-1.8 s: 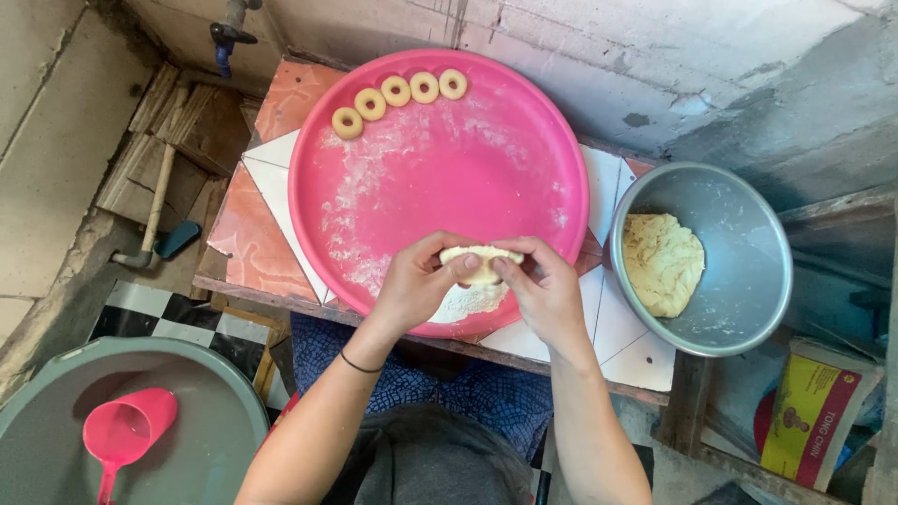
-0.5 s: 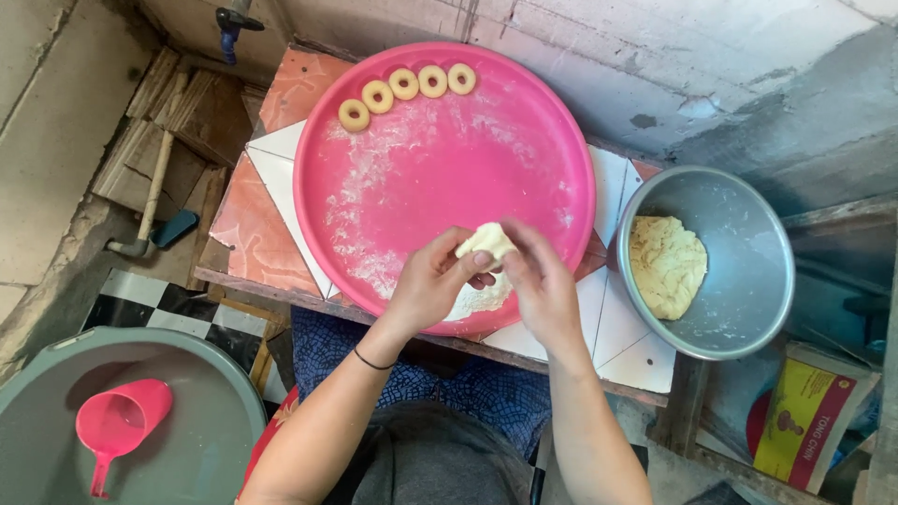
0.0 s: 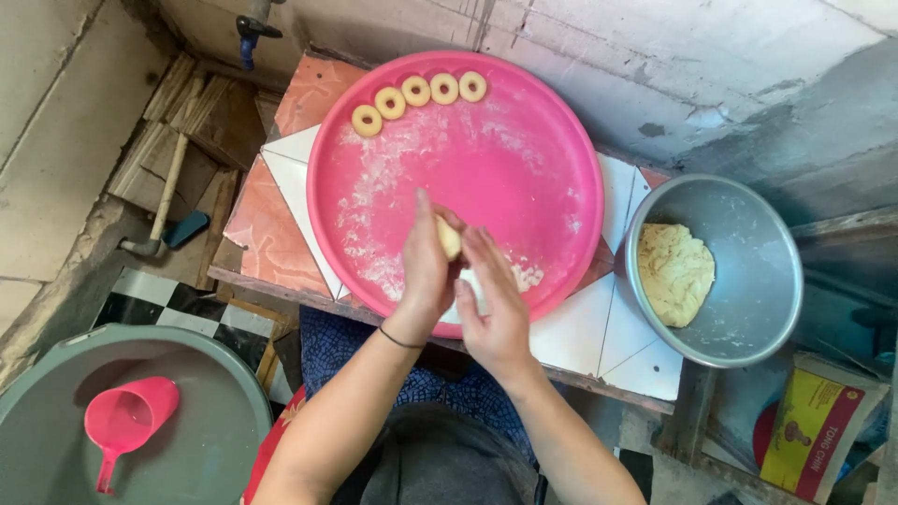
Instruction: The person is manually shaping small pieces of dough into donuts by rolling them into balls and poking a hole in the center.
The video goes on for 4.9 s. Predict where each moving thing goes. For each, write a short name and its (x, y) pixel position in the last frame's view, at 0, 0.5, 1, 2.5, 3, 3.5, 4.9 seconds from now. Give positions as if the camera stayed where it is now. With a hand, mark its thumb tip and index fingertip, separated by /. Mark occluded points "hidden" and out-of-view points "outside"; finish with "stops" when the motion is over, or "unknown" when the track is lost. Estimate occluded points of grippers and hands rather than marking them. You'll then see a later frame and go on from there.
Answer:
small piece of pale dough: (448, 237) (539, 244) (461, 257) (477, 253) (467, 253) (456, 253) (449, 299)
left hand: (417, 195)/(460, 225) (471, 235)/(488, 199) (455, 205)/(483, 225) (462, 208)/(486, 228) (472, 234)/(508, 236) (432, 198)/(456, 255) (389, 207)/(459, 170)
right hand: (463, 278)/(462, 240) (548, 231)/(544, 218) (491, 271)/(489, 226) (485, 279)/(497, 232) (574, 246)/(537, 273) (502, 283)/(499, 242) (411, 325)/(438, 239)

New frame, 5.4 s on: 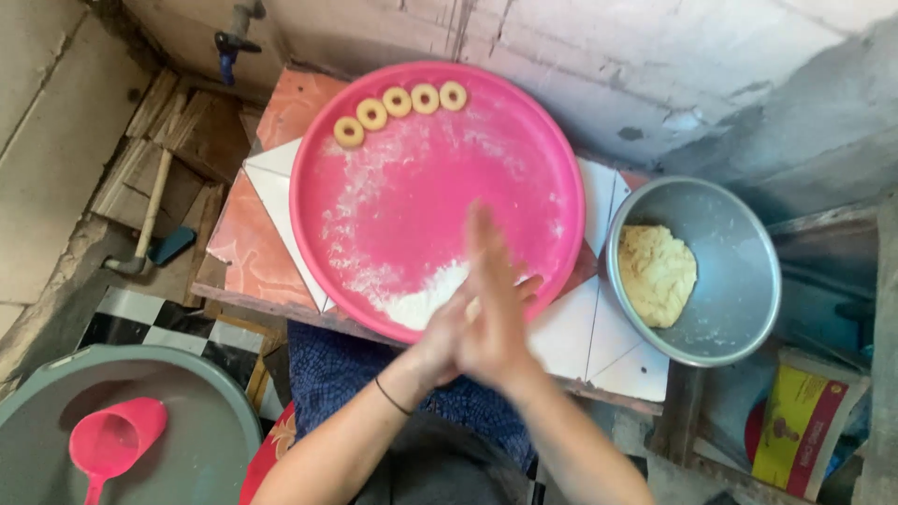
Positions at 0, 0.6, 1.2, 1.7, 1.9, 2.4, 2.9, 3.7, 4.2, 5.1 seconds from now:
small piece of pale dough: (473, 306) (466, 250) (474, 221) (470, 222) (471, 223) (473, 224) (471, 213) (481, 199) (471, 208) (471, 212)
left hand: (437, 253)/(486, 238) (399, 206)/(441, 189) (442, 255)/(441, 248) stops
right hand: (463, 287)/(473, 220) (454, 256)/(453, 239) (482, 190)/(478, 199) (468, 193)/(464, 201) (448, 221)/(458, 232) (477, 210)/(492, 197) (465, 220)/(468, 203) (476, 207)/(480, 206) (461, 218)/(473, 192) (461, 218)/(474, 196)

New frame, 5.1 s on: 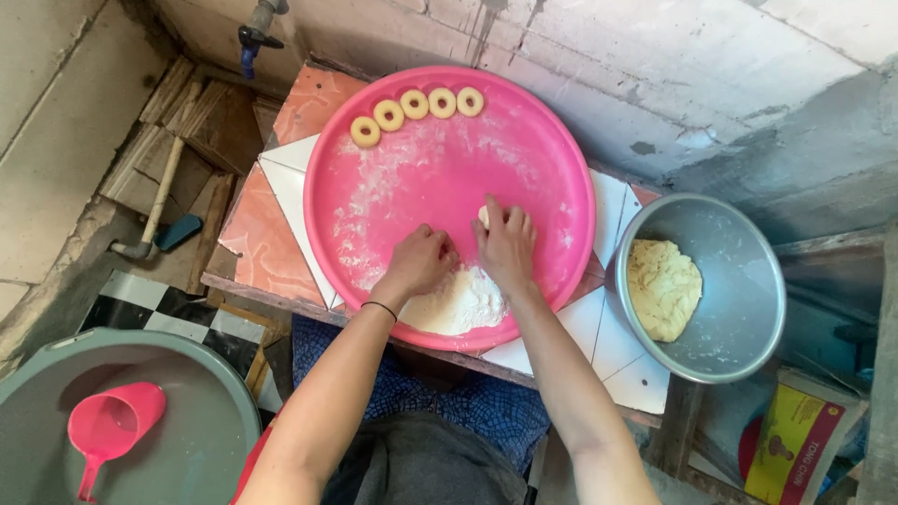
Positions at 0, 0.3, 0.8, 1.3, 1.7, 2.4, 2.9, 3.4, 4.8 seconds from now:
small piece of pale dough: (485, 216) (495, 211) (501, 206) (493, 207) (495, 201) (485, 212) (495, 210) (500, 204) (489, 207)
right hand: (475, 222)/(488, 201) (480, 210)/(501, 193) (488, 206)/(507, 170) (475, 218)/(491, 189) (485, 203)/(504, 172) (473, 216)/(488, 206) (482, 218)/(501, 201) (487, 205)/(510, 184) (473, 222)/(487, 195)

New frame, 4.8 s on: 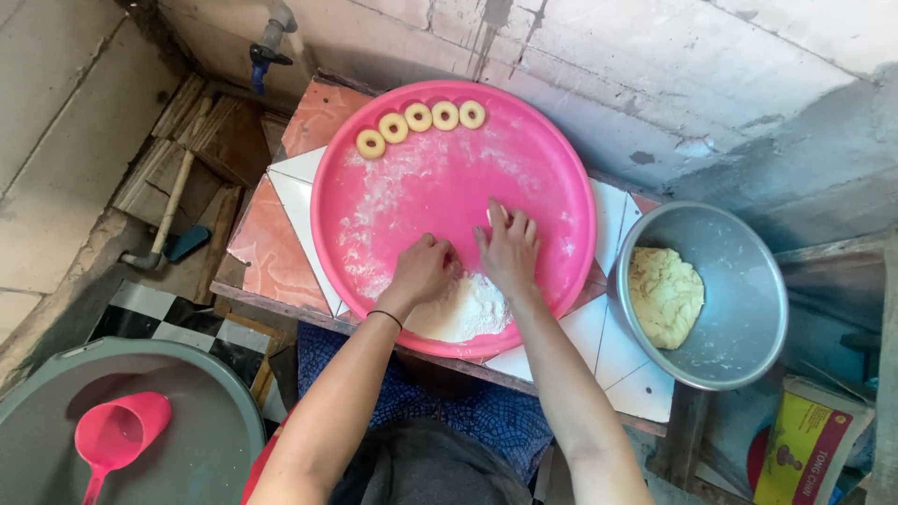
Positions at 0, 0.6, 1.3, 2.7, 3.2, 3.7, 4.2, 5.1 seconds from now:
small piece of pale dough: (492, 216) (492, 224) (499, 223) (490, 262) (480, 281) (513, 308) hidden hidden
left hand: (456, 266)/(453, 260) (455, 268)/(453, 263) (455, 267)/(453, 261) (491, 253)/(503, 243) (478, 248)/(510, 240) (454, 246)/(513, 228) (430, 378)/(435, 294) (453, 251)/(497, 227)
right hand: (477, 230)/(491, 204) (484, 230)/(490, 210) (481, 229)/(500, 216) (496, 280)/(506, 243) (509, 301)/(523, 253) (528, 277)/(537, 227) (447, 386)/(456, 269) (441, 368)/(459, 268)

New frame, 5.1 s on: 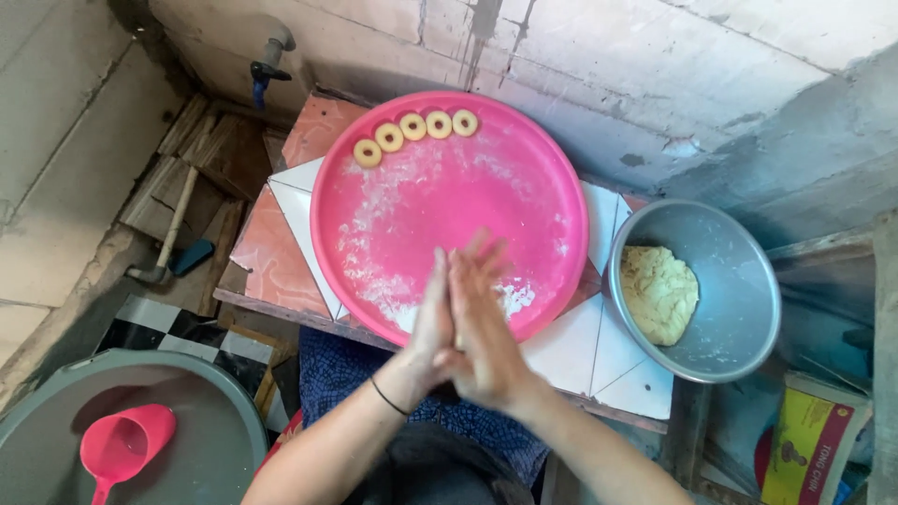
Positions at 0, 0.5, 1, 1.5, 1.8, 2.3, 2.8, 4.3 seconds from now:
small piece of pale dough: hidden hidden hidden hidden hidden (472, 320) hidden (453, 305)
left hand: (438, 248)/(482, 226) (434, 278)/(478, 236) (433, 294)/(464, 217) (474, 286)/(490, 281) (432, 313)/(461, 241) (425, 355)/(444, 272) (452, 269)/(484, 238) (456, 250)/(456, 283)
right hand: (428, 360)/(444, 265) (441, 334)/(459, 248) (407, 349)/(428, 257) (438, 319)/(447, 248) (444, 325)/(449, 248) (445, 332)/(451, 250) (453, 328)/(446, 265) (507, 308)/(508, 275)

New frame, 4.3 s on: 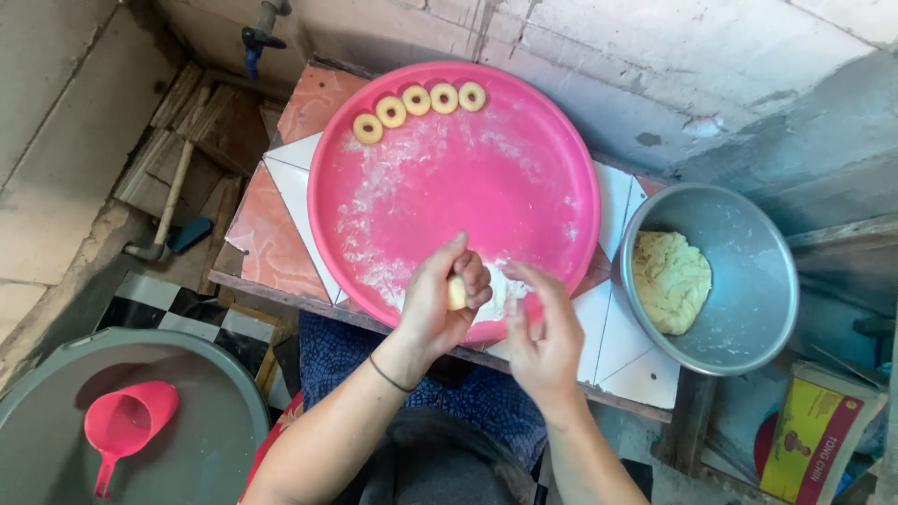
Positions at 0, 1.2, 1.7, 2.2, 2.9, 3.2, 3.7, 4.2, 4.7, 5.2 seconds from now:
small piece of pale dough: (456, 292) hidden hidden (497, 277) (496, 267) (496, 264) (433, 286) (454, 281) (478, 275) (479, 276)
left hand: (460, 233)/(460, 269) (447, 206)/(513, 200) (487, 209)/(550, 217) (476, 205)/(527, 190) (501, 206)/(553, 214) (489, 188)/(544, 200) (410, 270)/(442, 206) (466, 241)/(510, 243) (483, 210)/(530, 183) (460, 253)/(509, 196)
right hand: (513, 297)/(515, 262) (414, 292)/(443, 216) (471, 254)/(504, 178) (465, 290)/(491, 211) (510, 253)/(525, 197) (490, 261)/(508, 208) (411, 255)/(431, 194) (447, 267)/(475, 194) (449, 287)/(468, 214) (424, 292)/(448, 215)

